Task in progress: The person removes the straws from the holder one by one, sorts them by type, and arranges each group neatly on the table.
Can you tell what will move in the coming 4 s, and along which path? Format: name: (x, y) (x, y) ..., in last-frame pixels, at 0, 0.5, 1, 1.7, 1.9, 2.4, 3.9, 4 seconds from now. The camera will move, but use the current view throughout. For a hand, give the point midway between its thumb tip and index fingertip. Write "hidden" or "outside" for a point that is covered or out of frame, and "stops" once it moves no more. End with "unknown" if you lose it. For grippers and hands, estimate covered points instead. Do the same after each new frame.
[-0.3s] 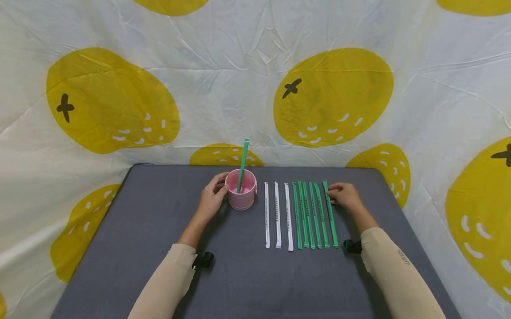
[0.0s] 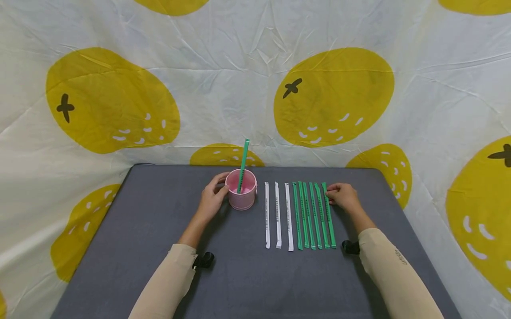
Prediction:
green wrapped straw: (243, 166) (243, 166) (243, 166) (243, 166) (243, 166) (243, 164) (283, 149) (290, 148)
right hand: (333, 192) (332, 192) (319, 176) (263, 158) (256, 156) (247, 152) (293, 124) (300, 124)

